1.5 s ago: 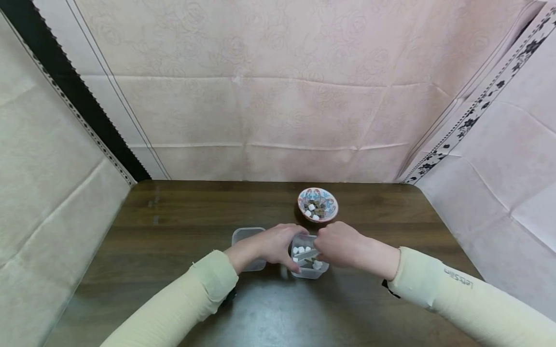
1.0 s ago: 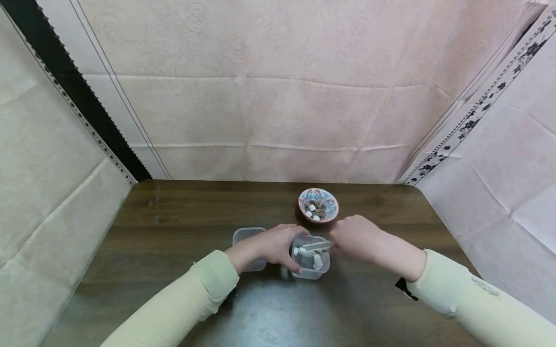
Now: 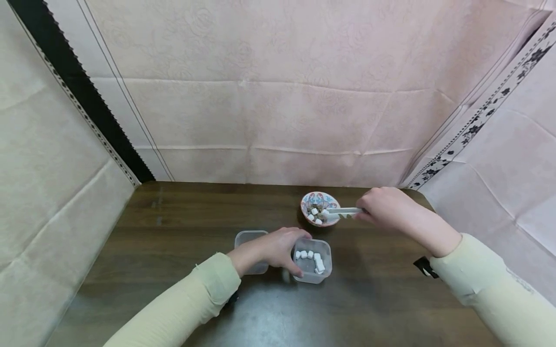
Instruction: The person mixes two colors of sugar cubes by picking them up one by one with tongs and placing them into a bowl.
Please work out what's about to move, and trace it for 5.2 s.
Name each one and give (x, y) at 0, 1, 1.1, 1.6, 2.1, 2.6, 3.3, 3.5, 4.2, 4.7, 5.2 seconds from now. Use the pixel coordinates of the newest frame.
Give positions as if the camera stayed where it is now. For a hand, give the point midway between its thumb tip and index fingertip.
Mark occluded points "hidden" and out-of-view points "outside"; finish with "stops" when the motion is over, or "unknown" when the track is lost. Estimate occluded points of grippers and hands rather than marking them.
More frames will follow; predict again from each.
white tongs with leaf pattern: (344, 212) (338, 205) (339, 204) (346, 222) (330, 247) (319, 253) (312, 252) stops
right hand: (358, 218) (348, 210) (349, 211) (362, 231) (344, 255) (333, 254) (326, 251) (326, 254) (328, 254) (328, 253) (326, 258)

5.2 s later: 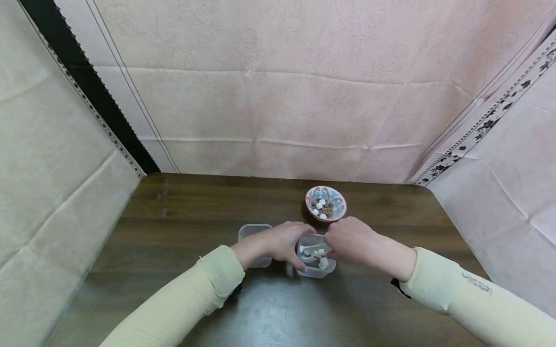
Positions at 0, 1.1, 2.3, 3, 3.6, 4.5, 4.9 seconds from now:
white tongs with leaf pattern: (316, 249) (319, 247) (344, 206) (340, 203) (344, 206) (333, 249) (322, 248)
white sugar cube: (307, 252) (307, 250) (328, 208) (323, 217) stops
right hand: (330, 254) (331, 249) (355, 212) (349, 208) (358, 216) (345, 257) (335, 255)

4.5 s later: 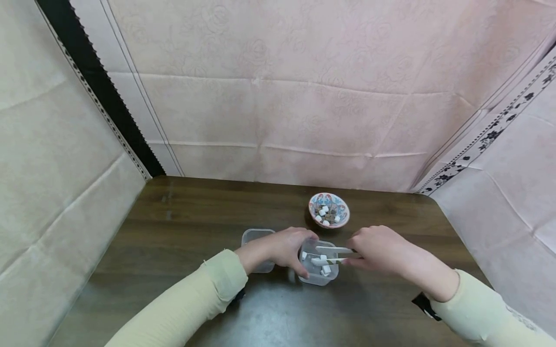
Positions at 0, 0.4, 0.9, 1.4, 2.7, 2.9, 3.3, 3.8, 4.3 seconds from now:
white tongs with leaf pattern: (336, 254) (325, 253) (319, 255) (323, 254) (351, 214) (350, 206) (347, 203) (347, 206) (353, 204)
white sugar cube: (304, 255) (304, 255) (304, 255) (308, 255) (332, 213) (332, 205) (332, 203) (333, 206) (333, 208)
right hand: (348, 263) (338, 261) (328, 260) (336, 260) (365, 224) (363, 216) (356, 211) (355, 213) (362, 212)

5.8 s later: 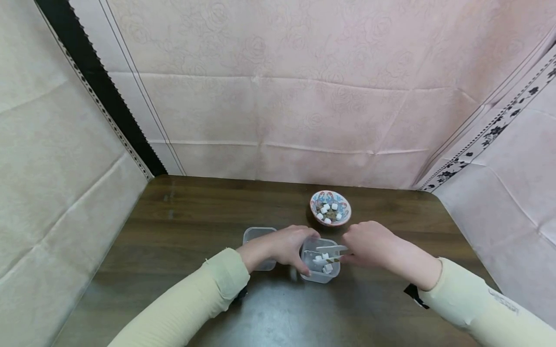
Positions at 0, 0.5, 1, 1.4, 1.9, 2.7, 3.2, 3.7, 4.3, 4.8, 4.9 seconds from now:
white tongs with leaf pattern: (333, 253) (327, 254) (327, 252) (334, 248) (350, 231) (345, 209) (344, 208) (353, 218) (345, 246) (332, 250) (330, 252)
white sugar cube: (318, 259) (318, 259) (316, 256) (319, 250) (331, 232) (331, 210) (332, 212) stops
right hand: (345, 259) (339, 258) (339, 255) (349, 254) (366, 241) (356, 214) (354, 214) (367, 226) (359, 253) (344, 254) (342, 254)

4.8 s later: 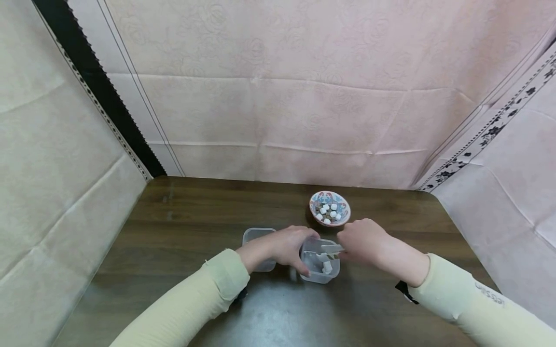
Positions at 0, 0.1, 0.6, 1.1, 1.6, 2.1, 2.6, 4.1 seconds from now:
white tongs with leaf pattern: (332, 251) (330, 252) (326, 255) (327, 254) (324, 254) (331, 251) (348, 225) (351, 209)
white sugar cube: hidden hidden hidden hidden (314, 256) (317, 253) (328, 223) (333, 222)
right hand: (343, 254) (341, 255) (336, 259) (339, 259) (335, 257) (342, 255) (362, 233) (363, 216)

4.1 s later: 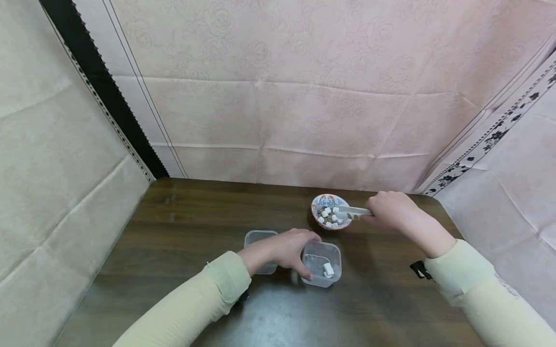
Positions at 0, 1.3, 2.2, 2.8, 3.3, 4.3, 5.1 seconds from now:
white tongs with leaf pattern: (353, 212) (337, 255) (328, 263) (337, 254) (347, 236) (345, 211) (345, 210)
white sugar cube: (328, 267) (328, 267) (322, 267) (323, 258) (330, 237) (329, 211) (329, 212)
right hand: (365, 220) (347, 257) (336, 262) (348, 258) (362, 243) (359, 218) (358, 218)

